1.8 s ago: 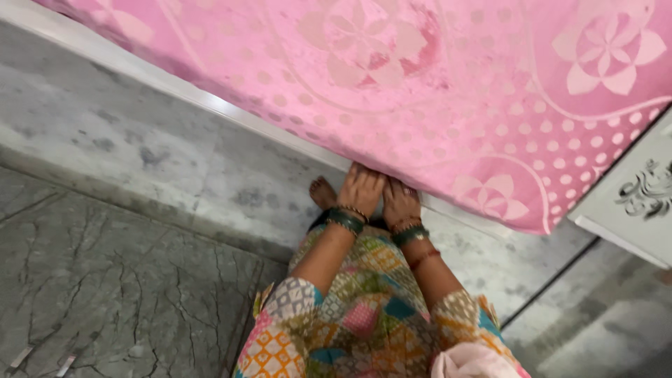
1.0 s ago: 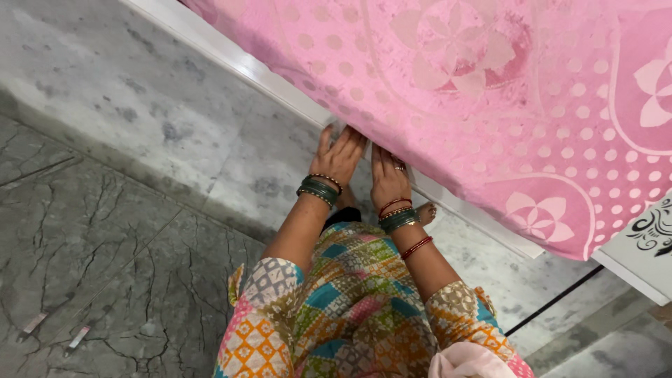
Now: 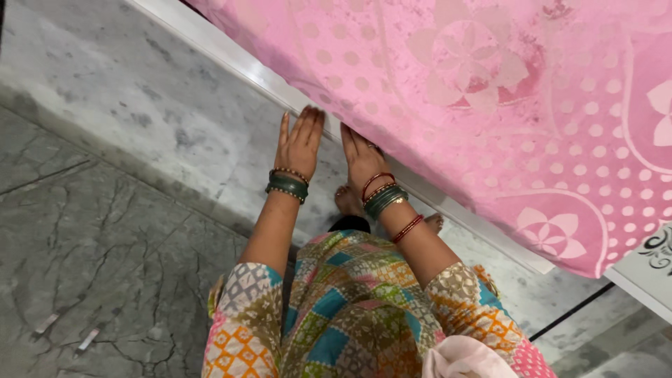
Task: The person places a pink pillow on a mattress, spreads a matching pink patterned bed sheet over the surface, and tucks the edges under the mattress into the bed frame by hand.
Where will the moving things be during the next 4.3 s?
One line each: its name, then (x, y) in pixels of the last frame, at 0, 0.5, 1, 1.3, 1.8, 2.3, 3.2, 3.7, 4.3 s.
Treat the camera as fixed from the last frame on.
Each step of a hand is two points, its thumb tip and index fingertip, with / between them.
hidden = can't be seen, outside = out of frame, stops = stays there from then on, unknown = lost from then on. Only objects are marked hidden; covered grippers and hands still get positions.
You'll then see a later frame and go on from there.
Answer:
pink patterned bed sheet: (494, 100) (489, 86) (471, 94) (492, 99) (482, 95) (482, 87) (476, 95) (520, 115) (484, 99)
left hand: (314, 137)/(322, 111) (312, 117)/(318, 98) (319, 115)/(324, 84) (377, 166)/(388, 148) (416, 199)/(428, 182) (421, 187)/(428, 172) (456, 217)/(464, 206) (422, 226)/(434, 206) (280, 103)/(287, 77)
right hand: (353, 162)/(345, 120) (347, 156)/(345, 117) (348, 162)/(341, 125) (416, 208)/(424, 176) (439, 219)/(447, 194) (439, 221)/(443, 190) (466, 231)/(471, 211) (476, 231)/(483, 205) (333, 147)/(327, 108)

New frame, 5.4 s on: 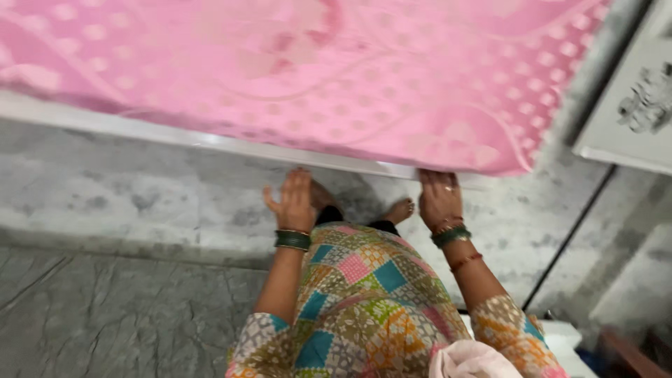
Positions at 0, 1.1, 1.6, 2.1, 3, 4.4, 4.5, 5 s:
pink patterned bed sheet: (326, 68) (363, 68) (362, 66) outside outside outside outside outside
left hand: (303, 201)/(306, 174) (435, 188)/(437, 175) (437, 193)/(436, 176) (460, 194)/(459, 178) (535, 87)/(451, 87) (511, 95)/(502, 110) (550, 67)/(538, 93) (582, 4)/outside
right hand: (426, 194)/(424, 170) (456, 202)/(459, 178) (462, 194)/(452, 176) (482, 186)/(468, 175) (563, 15)/outside outside outside outside

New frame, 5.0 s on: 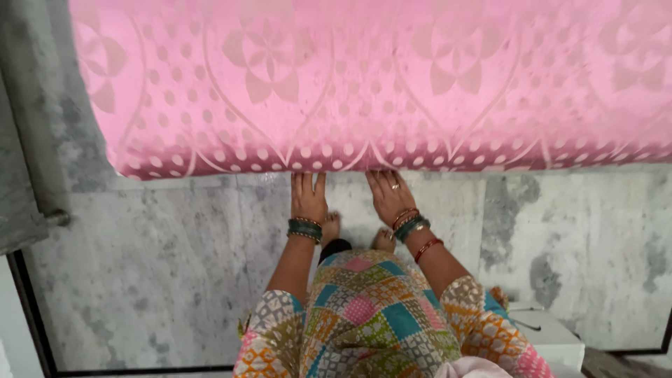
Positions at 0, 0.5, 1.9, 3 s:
left hand: (316, 189)/(321, 169) (318, 174)/(320, 162) (328, 163)/(325, 148) (327, 167)/(329, 153)
right hand: (378, 192)/(370, 170) (380, 189)/(375, 168) (395, 165)/(389, 152) (361, 175)/(350, 160)

